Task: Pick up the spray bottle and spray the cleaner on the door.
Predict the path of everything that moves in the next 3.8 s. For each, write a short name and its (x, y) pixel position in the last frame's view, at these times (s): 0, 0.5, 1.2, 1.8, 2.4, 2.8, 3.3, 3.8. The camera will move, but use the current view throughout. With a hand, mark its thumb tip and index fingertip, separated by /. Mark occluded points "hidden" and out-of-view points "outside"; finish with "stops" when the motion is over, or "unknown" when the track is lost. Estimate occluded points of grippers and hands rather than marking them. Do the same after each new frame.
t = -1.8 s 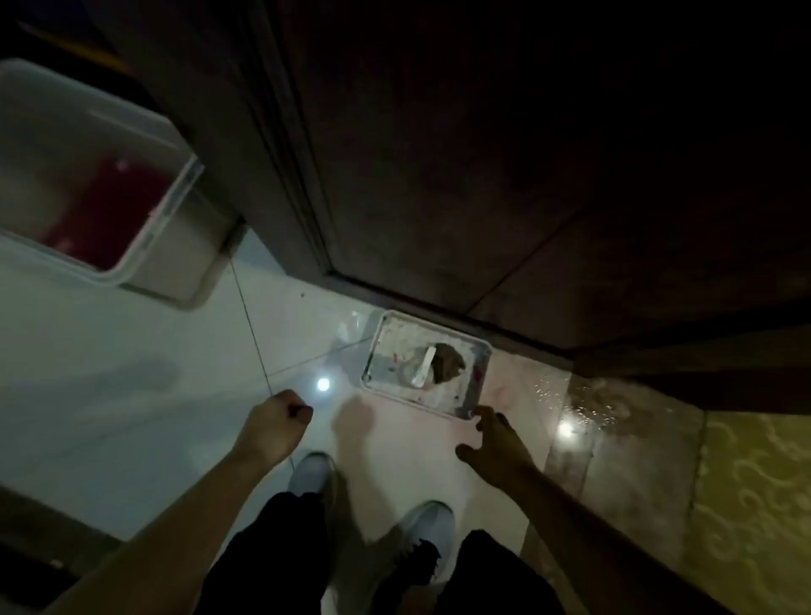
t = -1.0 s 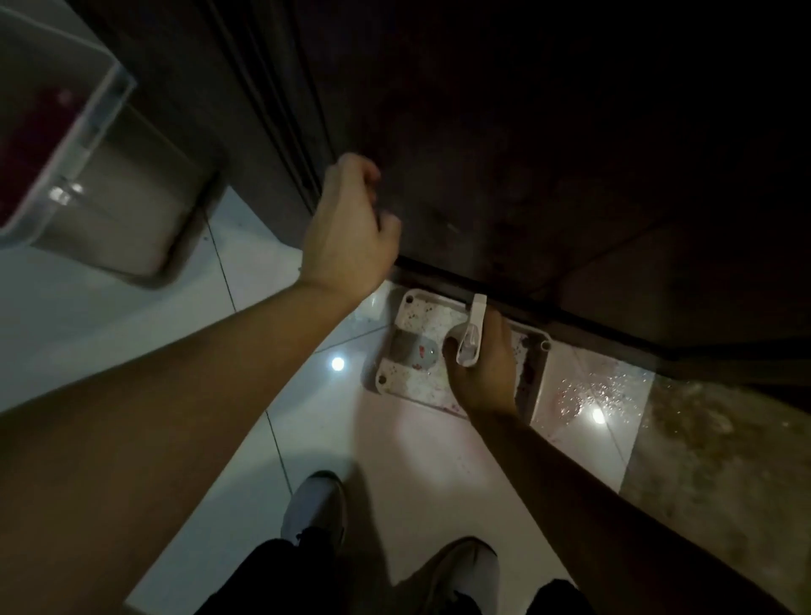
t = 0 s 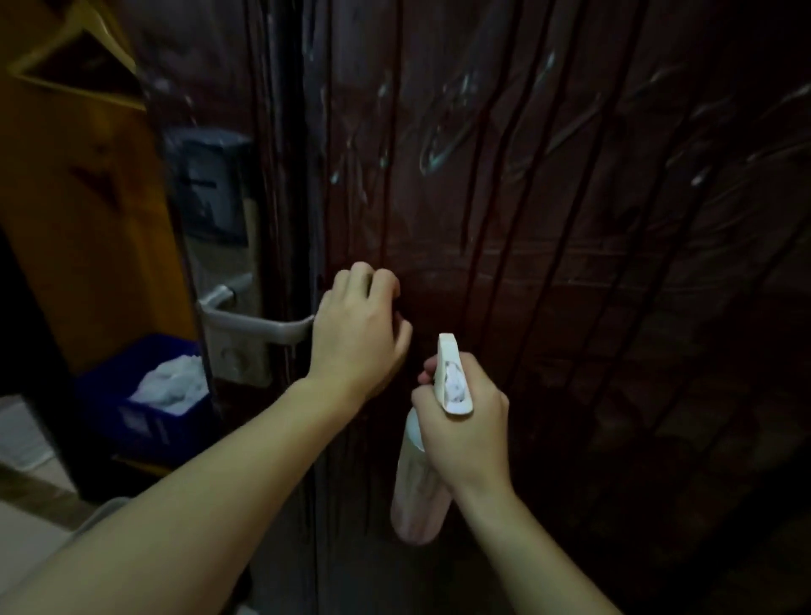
white spray bottle with pink liquid: (427, 450) (513, 206) outside outside outside outside outside outside
left hand: (398, 315)/(389, 296) (420, 72)/(397, 40) outside outside outside outside outside outside
right hand: (422, 389)/(421, 373) (490, 79)/(491, 83) outside outside outside outside outside unknown

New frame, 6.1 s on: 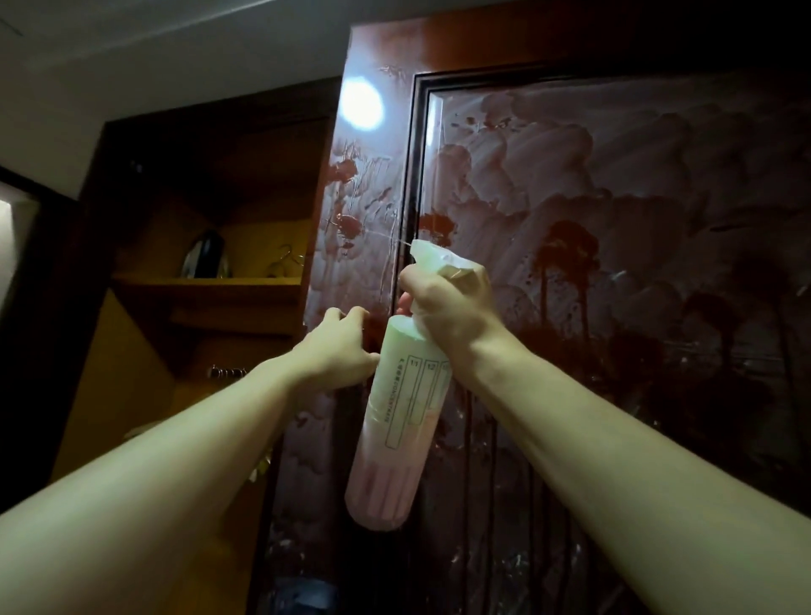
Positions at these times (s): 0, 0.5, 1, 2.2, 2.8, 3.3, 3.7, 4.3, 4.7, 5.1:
white spray bottle with pink liquid: hidden hidden (706, 384) outside outside outside outside outside outside outside
left hand: (387, 357)/(369, 316) (443, 353)/(427, 304) (544, 374)/(535, 318) (586, 494)/(581, 397) (517, 527)/(510, 436) (590, 543)/(596, 477) (665, 556)/(675, 494) outside/(804, 553) outside/(736, 572) outside/(590, 549)

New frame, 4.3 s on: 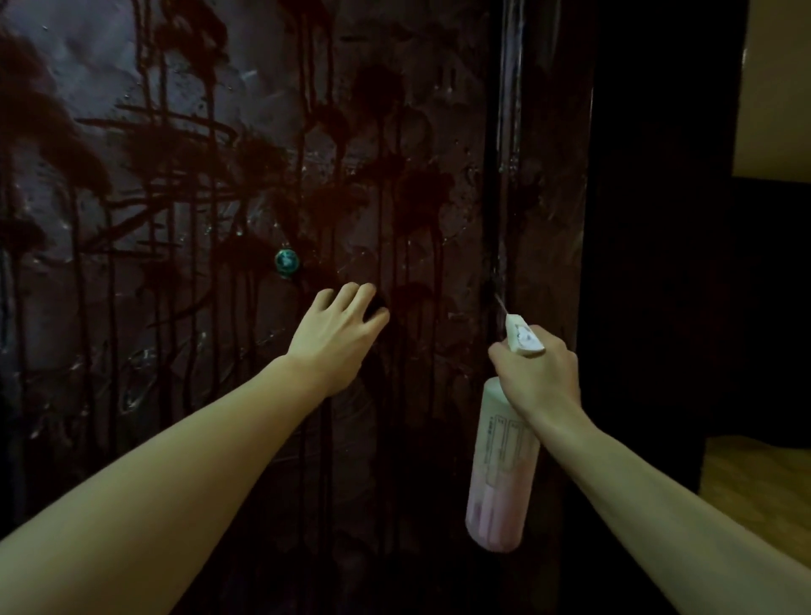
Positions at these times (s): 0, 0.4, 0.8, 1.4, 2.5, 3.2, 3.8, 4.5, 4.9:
white spray bottle with pink liquid: (507, 436) (464, 466) (339, 503) (174, 561) outside (88, 565) (267, 563) (443, 576) (523, 578)
left hand: (349, 353)/(375, 311) (311, 380)/(331, 331) (217, 408)/(218, 334) (55, 484)/(69, 398) outside (29, 479)/(45, 409) (170, 476)/(195, 423) (329, 471)/(355, 429) (383, 464)/(408, 425)
right hand: (498, 342)/(502, 356) (429, 388)/(432, 390) (302, 426)/(302, 421) (130, 476)/(139, 480) outside (79, 460)/(89, 467) (265, 470)/(265, 464) (440, 484)/(441, 497) (510, 485)/(514, 495)

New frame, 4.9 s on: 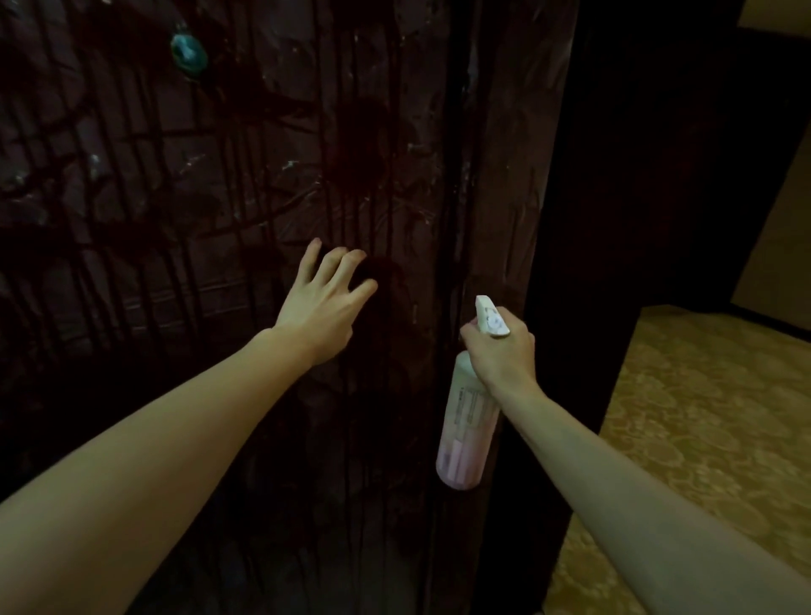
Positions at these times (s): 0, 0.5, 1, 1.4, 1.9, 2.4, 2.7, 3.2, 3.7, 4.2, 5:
white spray bottle with pink liquid: (474, 399) (491, 425) (428, 448) (377, 472) (307, 498) (217, 536) (155, 558) (181, 554) (301, 516) (410, 494) (502, 495)
left hand: (342, 315)/(366, 276) (344, 336)/(370, 298) (292, 369)/(315, 323) (236, 400)/(258, 341) (162, 430)/(187, 364) (85, 459)/(106, 384) (55, 469)/(84, 394) (72, 459)/(108, 395) (196, 432)/(227, 379) (304, 419)/(319, 382) (396, 415)/(405, 382)
right hand: (467, 325)/(470, 333) (480, 357)/(484, 361) (404, 394)/(407, 391) (346, 416)/(351, 415) (270, 443)/(278, 443) (170, 481)/(185, 475) (108, 509)/(121, 491) (150, 497)/(167, 487) (284, 453)/(290, 446) (400, 430)/(403, 428) (484, 430)/(492, 437)

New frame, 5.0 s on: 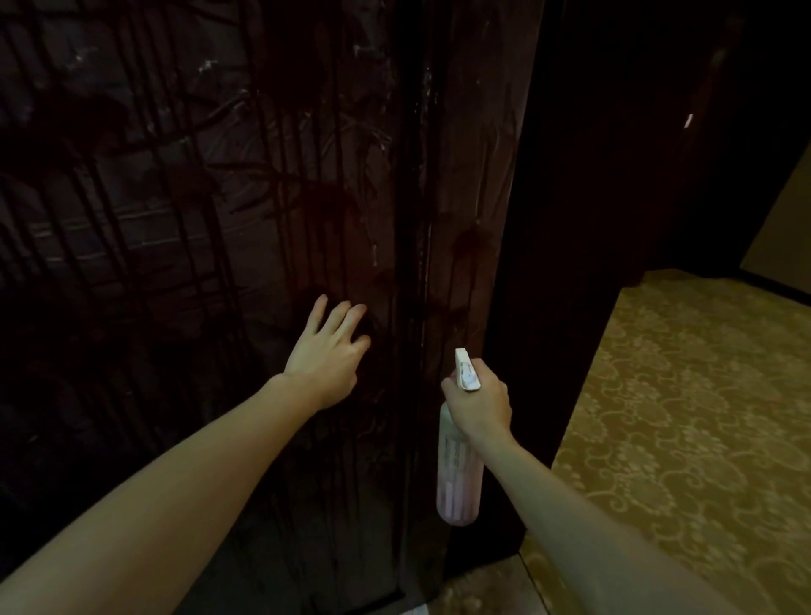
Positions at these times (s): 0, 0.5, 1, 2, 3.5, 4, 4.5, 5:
white spray bottle with pink liquid: (460, 444) (405, 481) (294, 509) (79, 572) outside (37, 573) (153, 571) (166, 591)
left hand: (355, 364)/(367, 330) (270, 404)/(284, 352) (109, 460)/(114, 393) outside outside outside (69, 503)/(78, 442) (105, 529)/(117, 471)
right hand: (447, 379)/(454, 386) (376, 427)/(383, 426) (259, 467)/(266, 460) (25, 519)/(38, 511) outside (1, 509)/(12, 503) (121, 517)/(133, 509) (138, 545)/(147, 538)

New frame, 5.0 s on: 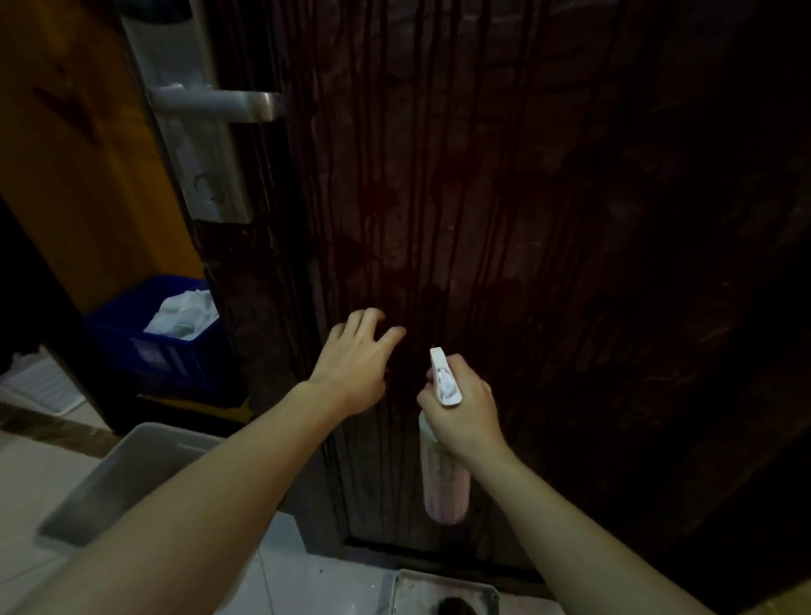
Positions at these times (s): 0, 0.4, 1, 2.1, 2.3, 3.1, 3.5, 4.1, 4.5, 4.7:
white spray bottle with pink liquid: (442, 446) (464, 458) (544, 495) (636, 551) (602, 563) (465, 544) (440, 561) (480, 569) (512, 588) (528, 596)
left hand: (384, 366)/(402, 315) (414, 382)/(445, 339) (489, 386)/(525, 355) (536, 428)/(565, 389) (505, 432)/(529, 393) (421, 448)/(443, 411) (415, 463)/(432, 427) (424, 476)/(437, 439) (445, 495)/(465, 460) (467, 507)/(488, 477)
right hand: (423, 390)/(430, 387) (462, 397)/(466, 392) (556, 423)/(556, 433) (667, 485)/(671, 494) (611, 489)/(615, 498) (453, 496)/(458, 491) (430, 517)/(434, 507) (481, 518)/(484, 516) (519, 538)/(521, 543) (536, 548)/(540, 550)

